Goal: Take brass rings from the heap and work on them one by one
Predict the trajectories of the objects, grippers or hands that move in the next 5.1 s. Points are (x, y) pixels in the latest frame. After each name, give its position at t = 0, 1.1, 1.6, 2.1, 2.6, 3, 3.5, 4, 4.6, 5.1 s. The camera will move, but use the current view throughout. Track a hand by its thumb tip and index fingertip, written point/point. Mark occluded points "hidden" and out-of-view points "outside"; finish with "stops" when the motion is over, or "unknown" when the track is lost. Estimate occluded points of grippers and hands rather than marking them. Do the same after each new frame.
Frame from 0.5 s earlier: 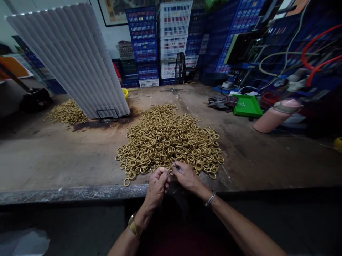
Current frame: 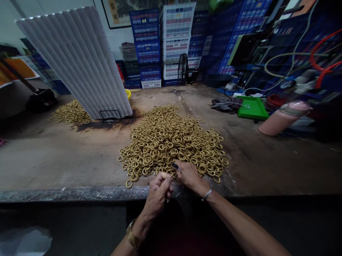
small black snips: (175, 166) (181, 158) (180, 162) (180, 164) (174, 171) (165, 162) (178, 158) (182, 159) (178, 163) (175, 167)
handful of brass rings: (168, 181) (166, 174) (169, 170) (170, 173) (169, 175) (157, 185) (155, 181) (158, 180) (161, 179) (164, 179)
left hand: (169, 175)/(170, 181) (167, 167)/(166, 165) (171, 169)/(172, 171) (169, 170)/(170, 175) (170, 172)/(170, 178) (159, 172)/(160, 175) (156, 170)/(158, 169) (162, 169)/(160, 169) (163, 167)/(164, 168) (166, 170)/(167, 174)
right hand: (178, 169)/(174, 168) (173, 160)/(173, 163) (172, 164)/(174, 171) (174, 165)/(173, 170) (177, 173)/(174, 174) (166, 163)/(165, 162) (171, 158)/(170, 160) (172, 162)/(172, 163) (169, 166)/(168, 168) (167, 167)/(167, 171)

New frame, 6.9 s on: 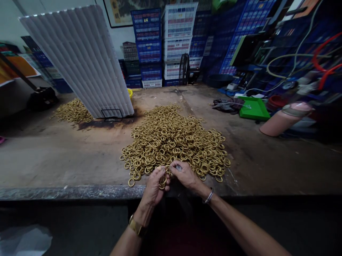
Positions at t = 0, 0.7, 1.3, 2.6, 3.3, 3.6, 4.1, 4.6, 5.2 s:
small black snips: (178, 167) (177, 167) (177, 172) (176, 158) (182, 168) (180, 168) (177, 174) (168, 155) (159, 143)
handful of brass rings: hidden hidden hidden hidden (171, 171) (171, 172) (172, 174) (162, 179) (154, 187)
left hand: (166, 169)/(166, 170) (170, 171)/(169, 173) (168, 171)/(168, 174) (189, 219)/(189, 219) (172, 173)/(174, 173) (173, 172)/(174, 176) (171, 171)/(172, 176) (163, 175)/(164, 178) (155, 173)/(157, 180)
right hand: (170, 168)/(171, 172) (169, 168)/(171, 173) (174, 172)/(172, 175) (177, 160)/(175, 158) (173, 167)/(173, 167) (171, 166)/(173, 172) (175, 175)/(174, 179) (169, 158)/(167, 157) (160, 145)/(160, 145)

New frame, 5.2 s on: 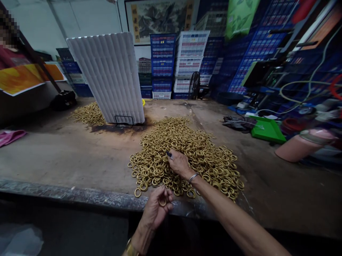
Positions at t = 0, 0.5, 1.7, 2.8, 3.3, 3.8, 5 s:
small black snips: (169, 154) (189, 178) (184, 185) (182, 171) (190, 168) (190, 179) (184, 180)
handful of brass rings: (162, 201) (178, 189) (179, 196) (172, 190) (180, 179) (180, 183) (177, 193)
left hand: (164, 186)/(166, 194) (179, 191)/(183, 185) (184, 195)/(181, 201) (174, 182)/(174, 186) (181, 184)/(181, 177) (183, 183)/(183, 188) (179, 185)/(178, 191)
right hand: (170, 156)/(170, 156) (182, 185)/(182, 185) (186, 190)/(183, 190) (182, 174)/(180, 173) (185, 176)/(183, 172) (182, 180)/(182, 183) (186, 184)/(183, 185)

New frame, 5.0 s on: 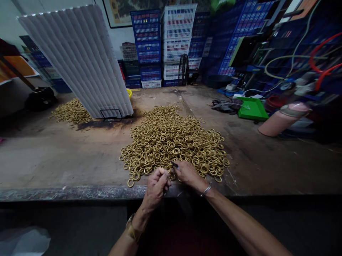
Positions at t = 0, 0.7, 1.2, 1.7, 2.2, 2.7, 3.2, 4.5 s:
small black snips: (175, 166) (175, 168) (175, 165) (176, 165) (171, 174) (166, 159) (161, 154) (176, 166)
handful of brass rings: (167, 178) (160, 179) (167, 175) (167, 176) (166, 177) (157, 185) (152, 184) (167, 175)
left hand: (167, 171)/(168, 177) (163, 169)/(161, 172) (167, 171)/(167, 173) (166, 171)/(167, 175) (165, 170)/(165, 175) (158, 171)/(159, 177) (151, 169)/(155, 174) (168, 170)/(168, 176)
right hand: (176, 169)/(174, 170) (168, 167)/(168, 172) (168, 164)/(170, 173) (169, 165)/(169, 170) (173, 176)/(170, 177) (167, 162)/(164, 160) (162, 156)/(161, 157) (169, 166)/(170, 172)

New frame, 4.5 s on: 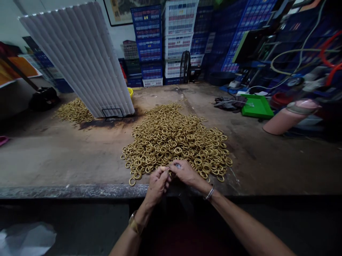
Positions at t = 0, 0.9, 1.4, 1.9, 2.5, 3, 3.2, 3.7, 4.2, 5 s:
small black snips: (177, 166) (172, 172) (164, 154) (171, 155) (178, 162) (178, 165) (174, 170) (172, 173) (169, 155) (174, 161)
handful of brass rings: (168, 174) (166, 175) (156, 183) (156, 181) (167, 175) (167, 176) (166, 177) (166, 178) (158, 185) (164, 176)
left hand: (169, 169)/(169, 176) (166, 171)/(166, 175) (157, 169)/(160, 174) (158, 167)/(158, 171) (169, 170)/(168, 172) (166, 171)/(167, 175) (165, 170)/(166, 174) (167, 172)/(166, 178) (159, 171)/(162, 175) (164, 167)/(165, 167)
right hand: (170, 165)/(171, 171) (172, 175)/(172, 179) (164, 156)/(163, 152) (166, 156)/(166, 158) (171, 165)/(173, 169) (171, 164)/(171, 169) (171, 170)/(171, 174) (172, 176)/(172, 180) (170, 157)/(169, 154) (172, 164)/(170, 163)

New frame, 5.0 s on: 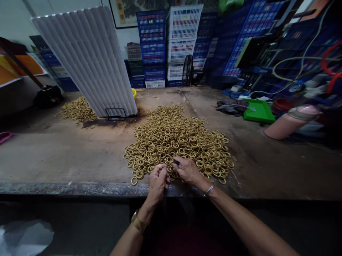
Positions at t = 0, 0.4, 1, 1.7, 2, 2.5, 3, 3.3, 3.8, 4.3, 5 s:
small black snips: (176, 162) (182, 167) (182, 167) (179, 168) (173, 175) (173, 175) (173, 162) (164, 153) (176, 157) (182, 162) (185, 164)
handful of brass rings: (166, 176) (169, 175) (171, 176) (171, 176) (169, 179) (169, 179) (165, 188) (160, 187) (159, 183) (170, 176) (171, 181)
left hand: (167, 167)/(167, 167) (171, 169)/(170, 172) (172, 170)/(172, 176) (169, 171)/(170, 175) (169, 170)/(171, 174) (169, 171)/(170, 176) (167, 176)/(168, 182) (160, 174)/(163, 175) (160, 170)/(161, 173) (172, 174)/(175, 171) (173, 170)/(174, 175)
right hand: (174, 165)/(172, 164) (173, 168)/(174, 172) (174, 170)/(174, 171) (175, 168)/(174, 172) (177, 177)/(174, 179) (176, 176)/(174, 178) (175, 165)/(172, 165) (165, 155)/(165, 155) (171, 158)/(171, 159) (175, 171)/(175, 170) (176, 165)/(178, 172)

